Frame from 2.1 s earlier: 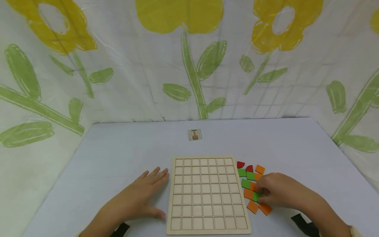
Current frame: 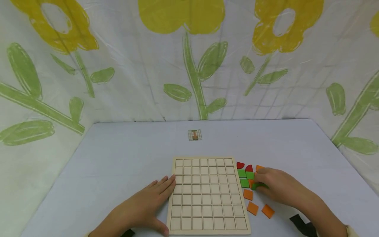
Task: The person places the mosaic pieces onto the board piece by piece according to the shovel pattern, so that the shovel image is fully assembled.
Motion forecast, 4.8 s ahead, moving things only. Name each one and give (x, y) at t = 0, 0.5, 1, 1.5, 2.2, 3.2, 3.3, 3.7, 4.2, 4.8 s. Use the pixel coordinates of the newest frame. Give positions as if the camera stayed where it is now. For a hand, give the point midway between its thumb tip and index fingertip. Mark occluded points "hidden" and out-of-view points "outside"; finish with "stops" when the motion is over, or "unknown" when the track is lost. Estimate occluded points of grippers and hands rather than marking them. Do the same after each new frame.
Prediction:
green square mosaic tile: (256, 186) (246, 178) (242, 170) (239, 164) (227, 163) (216, 164) (216, 163) (212, 162) (206, 162) (199, 161)
right hand: (253, 190) (248, 179) (243, 166) (239, 162) (227, 161) (217, 161) (216, 161) (212, 160) (206, 160) (199, 159)

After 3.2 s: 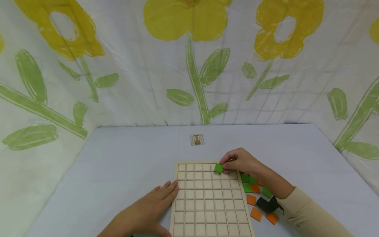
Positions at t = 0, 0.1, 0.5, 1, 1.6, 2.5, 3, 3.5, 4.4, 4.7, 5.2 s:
green square mosaic tile: (219, 169) (218, 168) (214, 167) (208, 167) (202, 166) (198, 167) stops
right hand: (219, 166) (219, 166) (215, 165) (209, 164) (202, 163) (197, 164) (195, 168) (196, 168) (218, 172) (236, 181) (243, 181)

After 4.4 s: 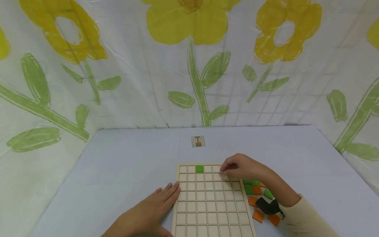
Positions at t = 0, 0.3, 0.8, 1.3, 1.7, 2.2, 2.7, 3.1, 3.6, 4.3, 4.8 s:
green square mosaic tile: (246, 182) (246, 181) (246, 180) (246, 182) (247, 182) (248, 180) (244, 177) (241, 176) (236, 175) (229, 173) (224, 171)
right hand: (220, 174) (238, 182) (244, 182) (245, 182) (246, 181) (248, 178) (244, 175) (240, 173) (236, 172) (229, 170) (223, 169)

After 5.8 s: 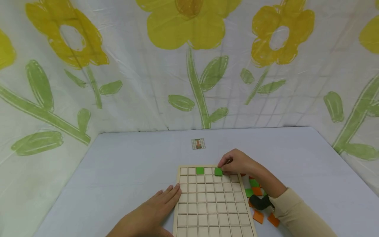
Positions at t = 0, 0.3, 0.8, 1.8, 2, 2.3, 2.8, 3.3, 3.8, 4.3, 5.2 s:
green square mosaic tile: (219, 172) (215, 171) (212, 170) (208, 170) stops
right hand: (218, 169) (215, 168) (212, 167) (208, 168) (208, 168) (207, 167) (209, 169) (223, 172) (247, 184) stops

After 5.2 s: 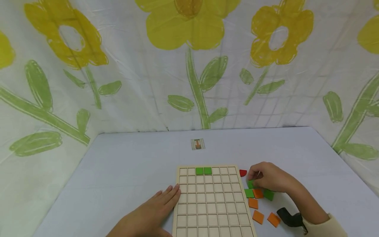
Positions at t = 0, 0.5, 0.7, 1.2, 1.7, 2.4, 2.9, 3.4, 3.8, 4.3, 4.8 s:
green square mosaic tile: (251, 184) (250, 182) (247, 181) (243, 178) (238, 177) (234, 174) (229, 173) (224, 171) (219, 170) (216, 170) (216, 170)
right hand: (249, 184) (247, 181) (246, 179) (241, 176) (235, 175) (231, 172) (228, 171) (222, 169) (218, 168) (214, 167) (214, 170)

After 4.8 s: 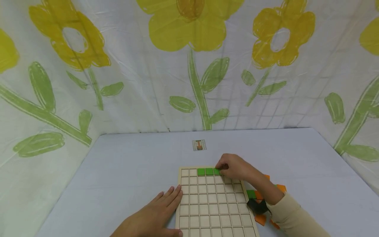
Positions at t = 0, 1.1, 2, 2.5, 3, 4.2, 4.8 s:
orange square mosaic tile: (281, 188) hidden hidden hidden (284, 189) (265, 183) (263, 182)
green square mosaic tile: (274, 189) (274, 189) (274, 189) (274, 189) (274, 189) (257, 184) (256, 183)
orange square mosaic tile: (265, 186) (265, 186) (265, 186) (265, 186) (265, 186) (249, 184) (248, 183)
right hand: (216, 171) (245, 194) (254, 191) (271, 186) (280, 190) (259, 187) (257, 185)

